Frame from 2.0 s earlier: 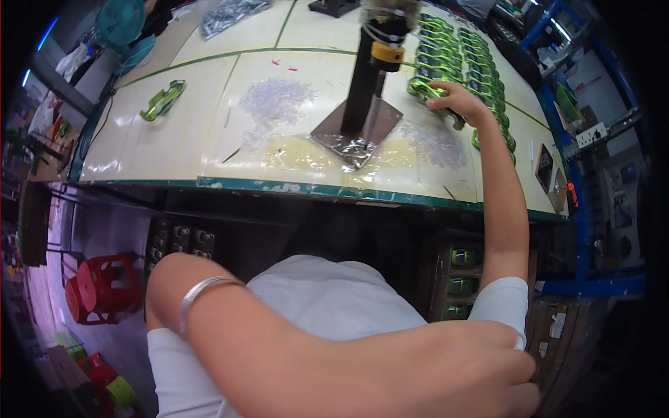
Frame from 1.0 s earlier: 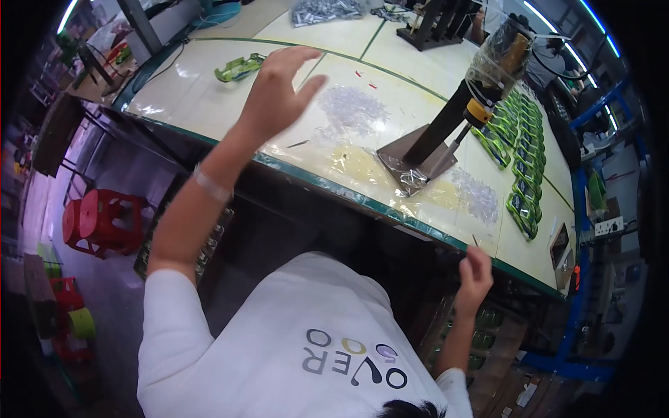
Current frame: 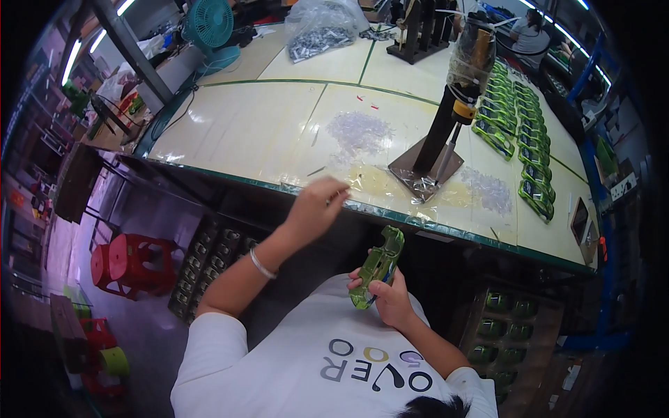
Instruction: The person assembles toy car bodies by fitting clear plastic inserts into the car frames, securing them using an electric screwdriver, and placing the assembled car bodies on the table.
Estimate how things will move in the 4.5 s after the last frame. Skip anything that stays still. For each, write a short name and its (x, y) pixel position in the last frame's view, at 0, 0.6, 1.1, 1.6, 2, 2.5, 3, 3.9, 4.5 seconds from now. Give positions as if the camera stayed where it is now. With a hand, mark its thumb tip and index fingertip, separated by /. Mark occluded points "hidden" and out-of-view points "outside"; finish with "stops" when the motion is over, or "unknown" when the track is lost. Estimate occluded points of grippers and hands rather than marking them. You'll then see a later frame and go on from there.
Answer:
green toy car body: (377, 268) (386, 274) (403, 256) (406, 258) (409, 255) (381, 259) (374, 274) stops
left hand: (344, 200)/(346, 195) (338, 161)/(340, 160) (386, 249)/(397, 229) (390, 260)/(410, 247) (397, 264)/(415, 241) (374, 240)/(389, 244) (365, 243)/(379, 252) unknown
right hand: (369, 285)/(368, 253) (397, 284)/(376, 260) (389, 281)/(415, 241) (400, 277)/(427, 239) (402, 276)/(430, 239) (388, 279)/(414, 244) (495, 212)/(498, 214) stops

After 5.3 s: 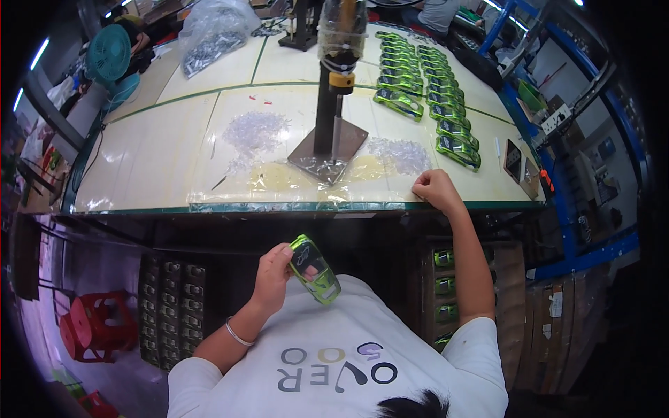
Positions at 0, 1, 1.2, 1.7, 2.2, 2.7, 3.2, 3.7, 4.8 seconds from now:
green toy car body: (314, 270) (339, 266) (346, 272) (333, 250) (345, 258) (355, 196) (359, 194) (365, 195) (365, 183)
left hand: (288, 248)/(305, 253) (333, 268)/(339, 266) (337, 276)/(342, 268) (332, 266)/(324, 233) (327, 268)/(328, 213) (344, 205)/(334, 164) (344, 198)/(335, 161) (356, 200)/(338, 164) (357, 238)/(320, 168)
right hand: (417, 190)/(418, 192) (361, 256)/(364, 252) (362, 266)/(354, 252) (321, 279)/(321, 250) (361, 251)/(346, 209) (373, 172)/(331, 170) (378, 167)/(335, 166) (389, 173)/(349, 175) (377, 159)/(344, 169)

